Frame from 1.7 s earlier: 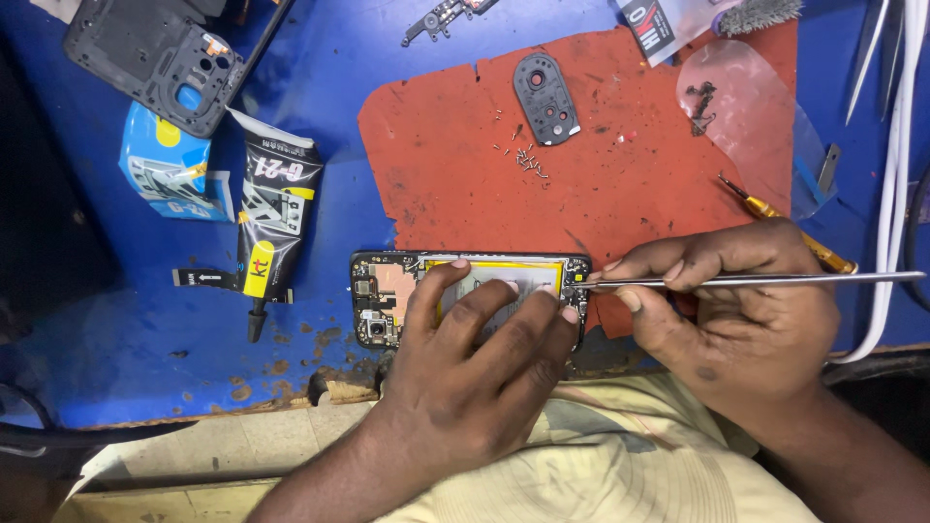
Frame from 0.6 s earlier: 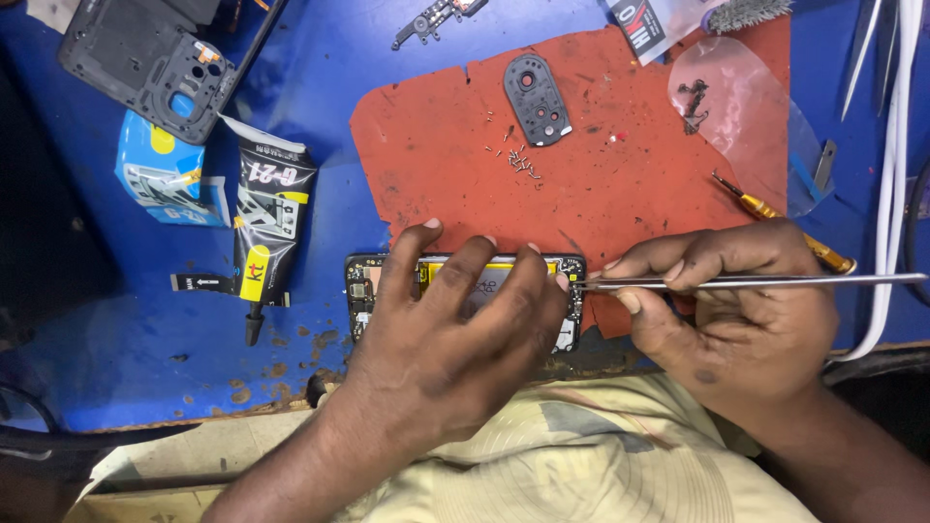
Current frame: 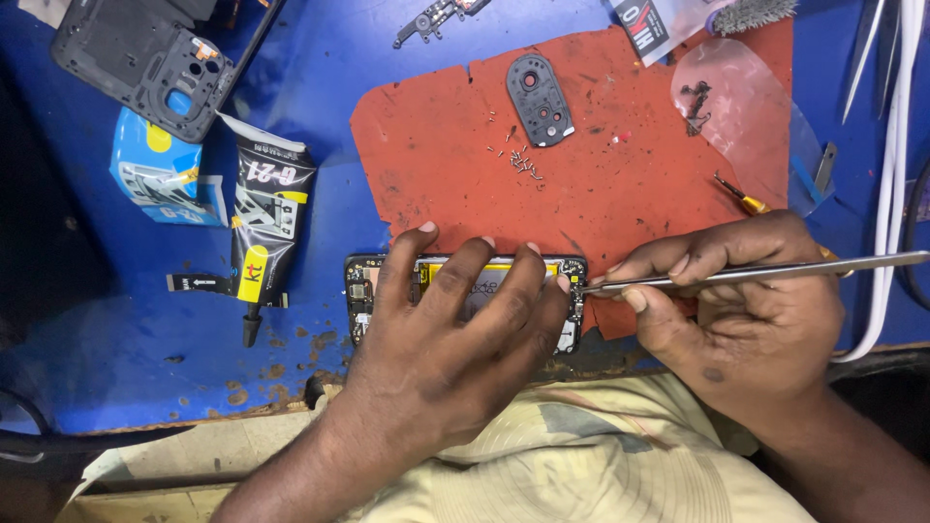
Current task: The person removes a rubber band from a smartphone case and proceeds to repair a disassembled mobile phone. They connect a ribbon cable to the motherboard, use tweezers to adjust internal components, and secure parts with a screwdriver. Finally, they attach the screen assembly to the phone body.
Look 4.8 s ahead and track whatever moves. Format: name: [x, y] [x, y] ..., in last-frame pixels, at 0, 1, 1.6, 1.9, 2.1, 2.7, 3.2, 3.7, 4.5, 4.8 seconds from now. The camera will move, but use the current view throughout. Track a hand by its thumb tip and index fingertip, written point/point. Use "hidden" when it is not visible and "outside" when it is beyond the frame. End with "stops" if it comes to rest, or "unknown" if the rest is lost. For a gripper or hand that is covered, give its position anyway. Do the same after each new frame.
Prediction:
long steel tweezers: [756, 273] [758, 270] [707, 202] [698, 197] [698, 195] [703, 192] [699, 189] [696, 192] stops
left hand: [537, 344]/[552, 292] [546, 337]/[548, 286] [536, 341]/[560, 282] [539, 339]/[560, 280] [541, 340]/[561, 282] [546, 341]/[553, 304] [546, 352]/[564, 311] [546, 350]/[561, 316] stops
right hand: [642, 293]/[700, 261] [643, 293]/[698, 258] [649, 262]/[676, 208] [648, 260]/[667, 200] [651, 258]/[667, 197] [651, 253]/[673, 199] [649, 250]/[670, 196] [649, 252]/[670, 199] [646, 254]/[666, 205] [643, 256]/[666, 207]

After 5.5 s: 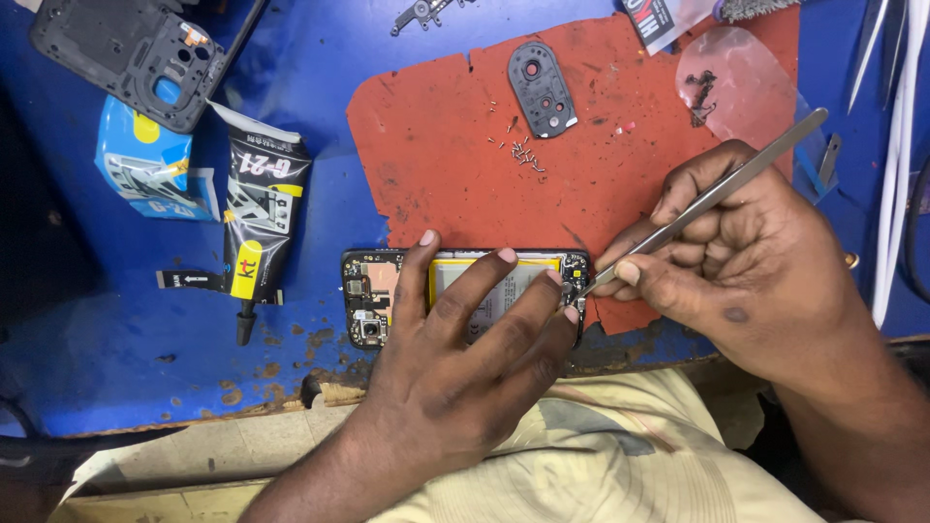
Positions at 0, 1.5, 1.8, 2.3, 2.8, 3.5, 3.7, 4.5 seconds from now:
opened smartphone with exposed battery: [465, 299] [465, 296] [466, 295] [463, 294] [464, 289] [461, 290] [464, 284] [465, 278]
long steel tweezers: [703, 203] [740, 236] [742, 235] [744, 245] [751, 245] [748, 257] [766, 226] [746, 307]
right hand: [645, 261]/[671, 214] [654, 284]/[692, 238] [655, 284]/[695, 239] [651, 290]/[694, 244] [650, 287]/[696, 250] [643, 287]/[691, 255] [688, 264]/[742, 225] [665, 296]/[699, 279]

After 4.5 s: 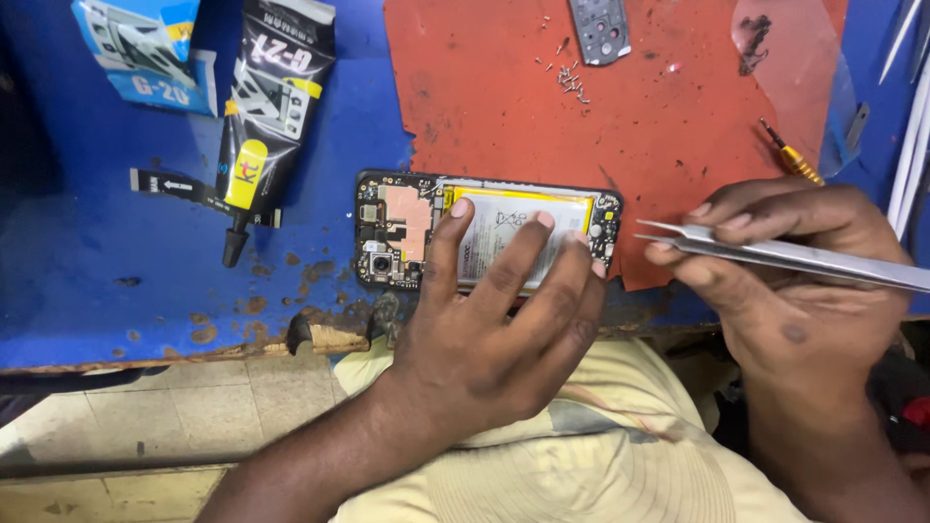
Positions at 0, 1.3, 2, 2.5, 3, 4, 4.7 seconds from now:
opened smartphone with exposed battery: [485, 237] [508, 253] stops
long steel tweezers: [792, 259] [803, 272] [790, 305] [790, 320] [792, 325] [802, 313] [810, 300]
left hand: [575, 320]/[585, 277] [611, 316]/[566, 228] [589, 319]/[562, 236] [594, 319]/[562, 237] [593, 318]/[558, 236] [594, 320]/[561, 235] [585, 317]/[561, 233]
right hand: [707, 251]/[739, 235] [740, 257]/[775, 248] [669, 270]/[712, 260] [659, 289]/[715, 269] [658, 293]/[711, 273] [668, 284]/[720, 266] [685, 266]/[724, 258]

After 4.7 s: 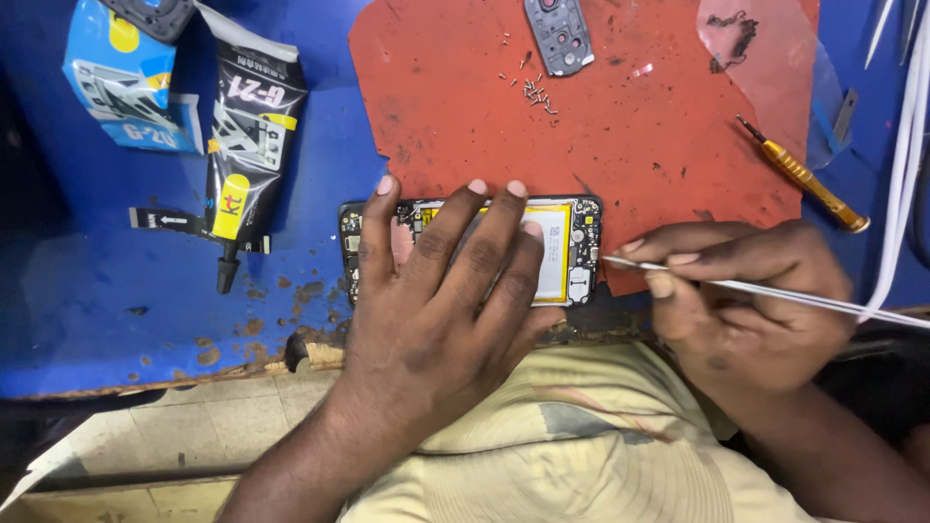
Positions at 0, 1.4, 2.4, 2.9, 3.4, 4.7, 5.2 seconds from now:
opened smartphone with exposed battery: [469, 253] [448, 250] [439, 257] [438, 261] [502, 290] [457, 312] [447, 306]
long steel tweezers: [770, 292] [749, 235] [742, 252] [747, 260] [891, 252] [598, 234] [598, 234]
black plastic speaker cover strip: hidden hidden outside outside outside [442, 25] [607, 300]
left hand: [553, 316]/[524, 235] [537, 308]/[557, 249] [533, 309]/[550, 258] [556, 310]/[540, 222] [527, 341]/[509, 238] [519, 369]/[508, 287] [503, 368]/[509, 285]
right hand: [650, 262]/[686, 253] [631, 246]/[682, 218] [646, 252]/[706, 222] [652, 259]/[711, 227] [769, 270]/[812, 233] [483, 46]/[450, 14] [635, 298]/[616, 240]

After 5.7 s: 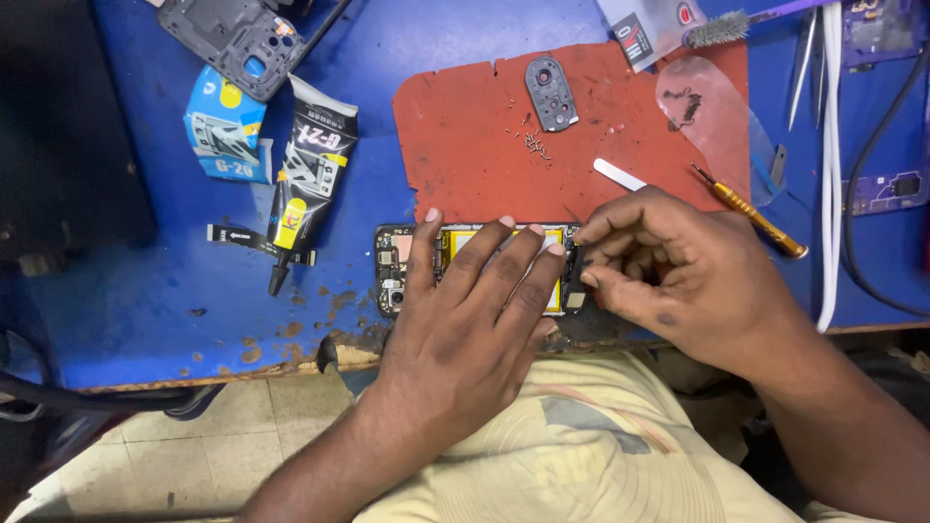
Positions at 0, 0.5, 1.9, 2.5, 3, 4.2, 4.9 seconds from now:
gold precision screwdriver: [751, 214] [751, 214] [751, 214] [737, 210] [819, 220] [671, 120] [676, 261]
left hand: [543, 326]/[549, 250] [554, 319]/[545, 245] [523, 330]/[546, 293] [521, 343]/[547, 306] [525, 352]/[556, 326] [530, 354]/[540, 341] [523, 350]/[545, 327]
right hand: [596, 280]/[590, 238] [578, 279]/[567, 222] [560, 312]/[564, 237] [734, 237]/[767, 211] [811, 232]/[826, 229] [625, 126]/[699, 98] [645, 258]/[717, 228]

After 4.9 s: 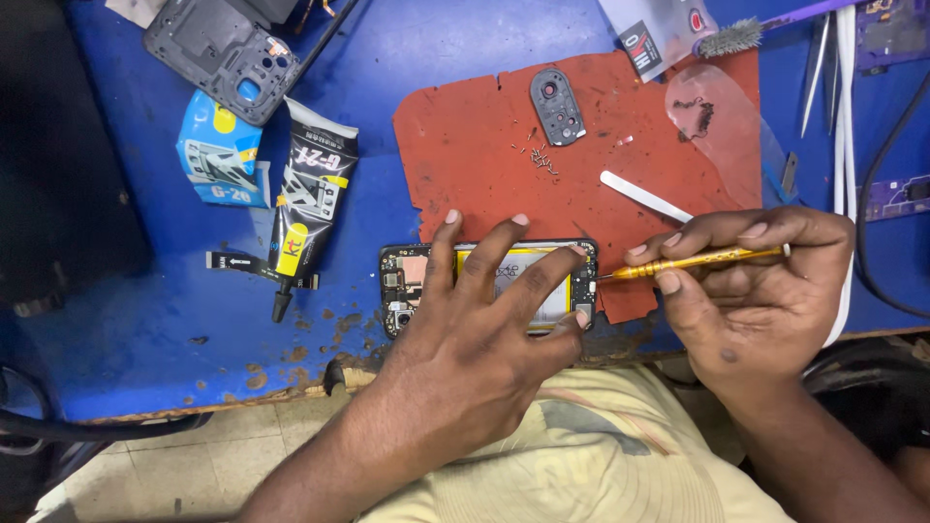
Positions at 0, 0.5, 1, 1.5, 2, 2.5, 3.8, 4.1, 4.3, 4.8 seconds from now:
opened smartphone with exposed battery: [488, 288] [490, 291] [484, 293] [482, 294] [488, 296] [495, 296] [503, 292] stops
gold precision screwdriver: [695, 261] [690, 264] [691, 267] [688, 281] [653, 293] [618, 306] [621, 304] [780, 185] [654, 113] [736, 166]
left hand: [543, 364]/[566, 341] [546, 369]/[563, 347] [534, 362]/[553, 344] [547, 374]/[566, 339] [548, 375]/[560, 354] [542, 375]/[555, 361] [557, 372]/[570, 354] [559, 370]/[568, 351] stops
right hand: [671, 267]/[751, 237] [665, 272]/[744, 241] [671, 272]/[753, 249] [661, 287]/[746, 263] [627, 336]/[669, 322] [620, 354]/[634, 327] [618, 331]/[647, 321] [706, 199]/[770, 171] [635, 126]/[702, 86] [687, 169]/[788, 141]

